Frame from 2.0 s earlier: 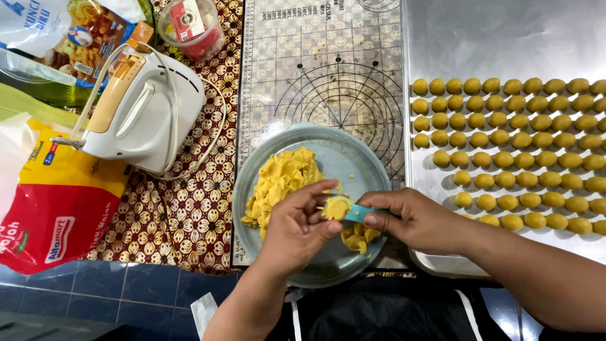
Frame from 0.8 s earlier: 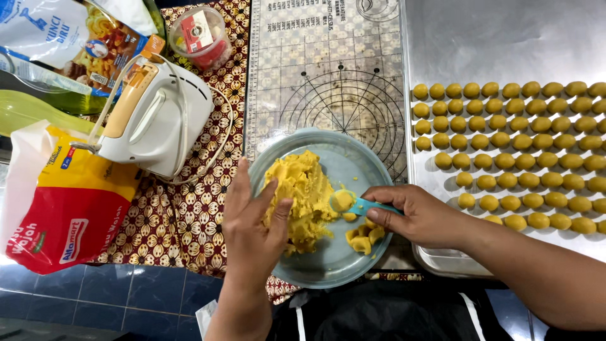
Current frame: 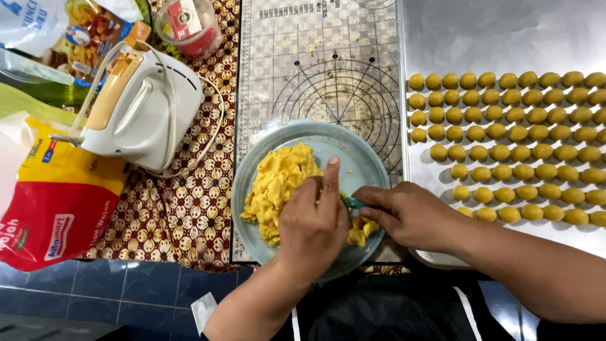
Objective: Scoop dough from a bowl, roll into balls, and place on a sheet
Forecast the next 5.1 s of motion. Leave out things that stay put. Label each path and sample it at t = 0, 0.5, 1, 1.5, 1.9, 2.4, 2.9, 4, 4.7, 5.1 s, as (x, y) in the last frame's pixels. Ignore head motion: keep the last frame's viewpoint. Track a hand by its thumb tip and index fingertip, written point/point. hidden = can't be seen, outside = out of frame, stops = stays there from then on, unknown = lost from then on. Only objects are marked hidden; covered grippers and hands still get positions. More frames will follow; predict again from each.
teal measuring spoon: (354, 203) (376, 162) (342, 176) (317, 193) (313, 205) (333, 219) (347, 217) (353, 220) (351, 216) (348, 213)
small yellow dough portion: (342, 203) (351, 212) (358, 219) hidden hidden hidden hidden hidden hidden hidden
small yellow dough portion: hidden hidden hidden hidden hidden (312, 215) (327, 213) (335, 218) (333, 213) (331, 211)
left hand: (330, 197)/(334, 161) (356, 222)/(375, 192) (299, 234)/(302, 214) (306, 211)/(262, 185) (296, 211)/(263, 189) (304, 226)/(243, 211) (337, 220)/(327, 185) (346, 236)/(341, 200) (291, 189)/(276, 180) (340, 235)/(296, 186)
right hand: (365, 208)/(346, 193) (387, 174)/(376, 167) (359, 191)/(355, 177) (339, 214)/(342, 216) (321, 216)/(330, 222) (345, 218)/(328, 211) (356, 225)/(341, 217) (357, 220)/(339, 221) (357, 220)/(340, 219) (354, 221)/(350, 223)

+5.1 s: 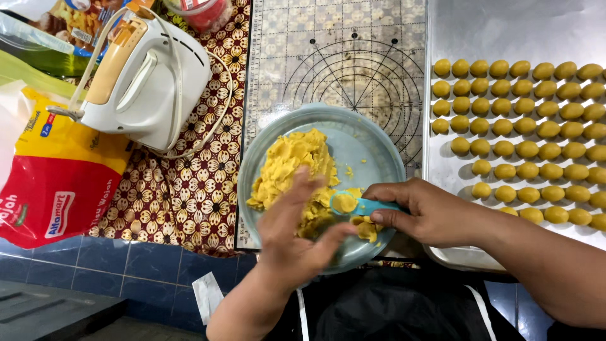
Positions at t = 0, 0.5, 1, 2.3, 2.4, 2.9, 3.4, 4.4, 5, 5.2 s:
teal measuring spoon: (364, 206) (363, 212) (389, 164) (325, 199) (323, 206) (335, 209) (338, 217) (345, 218) (349, 212) (353, 205)
small yellow dough portion: (345, 203) (343, 204) (373, 213) hidden hidden hidden hidden hidden hidden hidden
small yellow dough portion: hidden hidden hidden (332, 209) (329, 211) (326, 204) (325, 205) (334, 212) (336, 206) (339, 198)
left hand: (357, 230)/(312, 175) (354, 208)/(343, 176) (359, 203)/(346, 179) (329, 218)/(288, 187) (323, 215)/(287, 188) (312, 228)/(257, 198) (323, 218)/(315, 191) (340, 234)/(325, 193) (291, 196)/(293, 194) (297, 192)/(285, 170)
right hand: (370, 215)/(364, 217) (374, 222)/(361, 216) (399, 178)/(390, 171) (343, 216)/(348, 214) (336, 217)/(347, 222) (343, 206)/(330, 215) (341, 218)/(334, 230) (351, 213)/(341, 229) (355, 214)/(341, 220) (360, 208)/(346, 214)

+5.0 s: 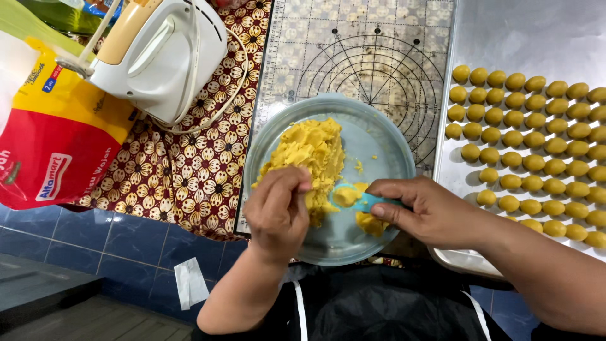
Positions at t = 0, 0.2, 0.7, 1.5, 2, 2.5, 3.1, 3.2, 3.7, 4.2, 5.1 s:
teal measuring spoon: (365, 202) (369, 195) (364, 205) (392, 163) (387, 140) (342, 138) (352, 176) (358, 183) (364, 202) (374, 202) (384, 196)
small yellow dough portion: (346, 196) (349, 189) (345, 198) (377, 209) (377, 209) (377, 209) (377, 209) (377, 209) hidden hidden hidden
small yellow dough portion: hidden hidden hidden hidden hidden hidden hidden (336, 178) (341, 195) (356, 200) (364, 193)
left hand: (310, 179)/(311, 178) (314, 176)/(303, 153) (360, 209)/(307, 145) (356, 185)/(341, 163) (334, 189)/(350, 182) (312, 181)/(319, 151) (323, 183)/(325, 153) (329, 192)/(327, 160) (356, 204)/(348, 187) (367, 215)/(365, 185) (324, 174)/(323, 141)
right hand: (372, 204)/(356, 209) (377, 199)/(360, 204) (372, 215)/(369, 216) (401, 180)/(404, 166) (406, 159)/(392, 143) (356, 150)/(347, 135) (360, 179)/(344, 175) (369, 184)/(351, 179) (377, 207)/(353, 194) (382, 204)/(360, 203) (391, 201)/(371, 200)

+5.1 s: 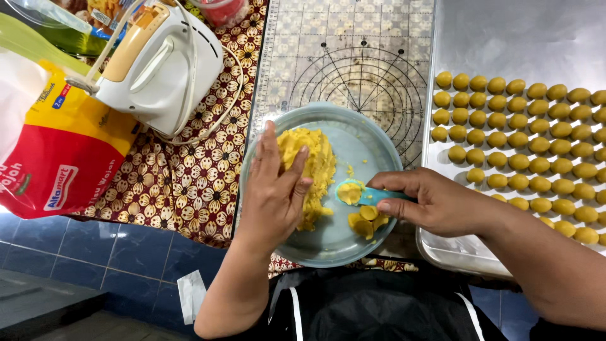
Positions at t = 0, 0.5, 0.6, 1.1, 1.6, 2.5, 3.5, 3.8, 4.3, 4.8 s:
teal measuring spoon: (368, 196) (369, 196) (366, 197) (365, 203) (392, 150) (324, 156) (346, 201) (354, 199) (355, 204) (364, 203)
small yellow dough portion: hidden hidden hidden hidden hidden hidden (324, 193) (329, 191) (332, 196) (344, 200)
left hand: (310, 177)/(310, 147) (320, 182)/(267, 136) (341, 210)/(283, 148) (354, 201)/(338, 176) (384, 203)/(379, 188) (293, 187)/(303, 160) (335, 212)/(327, 171) (343, 199)/(332, 170) (344, 198)/(336, 171) (354, 214)/(349, 189)
right hand: (375, 200)/(357, 201) (376, 200)/(358, 201) (376, 206)/(364, 209) (378, 214)/(362, 199) (399, 161)/(387, 153) (343, 172)/(332, 167) (355, 205)/(338, 206) (360, 204)/(340, 195) (362, 210)/(341, 196) (368, 207)/(353, 211)

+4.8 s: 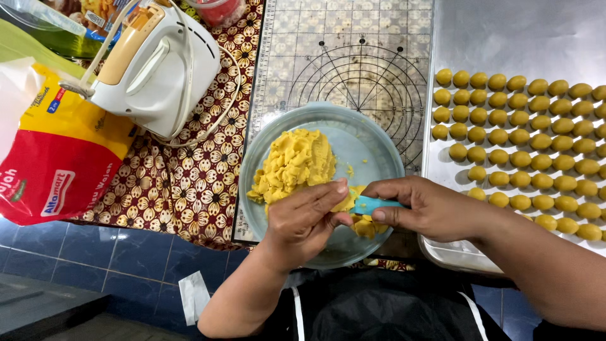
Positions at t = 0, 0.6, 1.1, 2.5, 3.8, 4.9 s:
teal measuring spoon: (365, 205) (366, 201) (369, 195) (385, 162) (318, 193) (360, 203)
small yellow dough portion: (345, 202) (346, 197) (350, 190) hidden hidden hidden
small yellow dough portion: hidden hidden hidden hidden (303, 189) (340, 200)
left hand: (355, 216)/(350, 191) (310, 173)/(315, 167) (340, 205)/(279, 133) (356, 232)/(383, 181) (285, 189)/(296, 166) (337, 184)/(343, 196)
right hand: (369, 209)/(353, 212) (371, 209)/(357, 209) (372, 204)/(356, 202) (396, 174)/(385, 167) (329, 201)/(313, 192) (370, 209)/(350, 198)

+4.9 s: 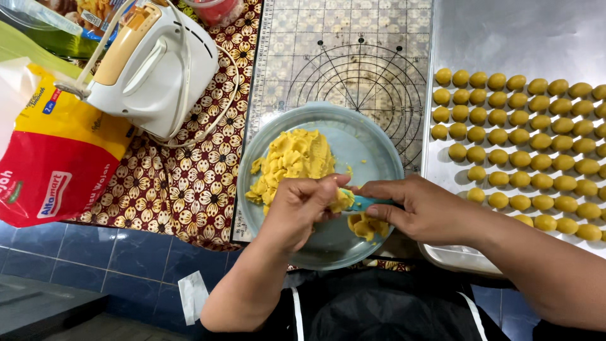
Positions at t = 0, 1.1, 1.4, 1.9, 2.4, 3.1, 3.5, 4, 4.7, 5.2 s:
teal measuring spoon: (360, 203) (364, 204) (367, 197) (364, 194) (362, 201) (390, 157) (363, 162) (308, 165) (338, 197) (352, 204)
small yellow dough portion: (340, 200) (344, 199) (348, 191) (345, 188) (341, 192) hidden hidden hidden hidden hidden
small yellow dough portion: hidden hidden hidden hidden hidden hidden hidden hidden (317, 192) (329, 199)
left hand: (336, 183)/(343, 195) (336, 191)/(334, 189) (296, 156)/(289, 146) (343, 211)/(306, 160) (351, 196)/(304, 135) (371, 220)/(394, 178) (304, 194)/(296, 177) (296, 188)/(278, 170) (313, 201)/(287, 176) (342, 202)/(341, 185)
right hand: (370, 209)/(350, 198) (363, 209)/(351, 215) (372, 202)/(358, 206) (368, 204)/(359, 208) (370, 212)/(360, 205) (400, 165)/(389, 160) (379, 176)/(364, 166) (345, 185)/(316, 166) (348, 202)/(326, 197) (362, 209)/(338, 196)

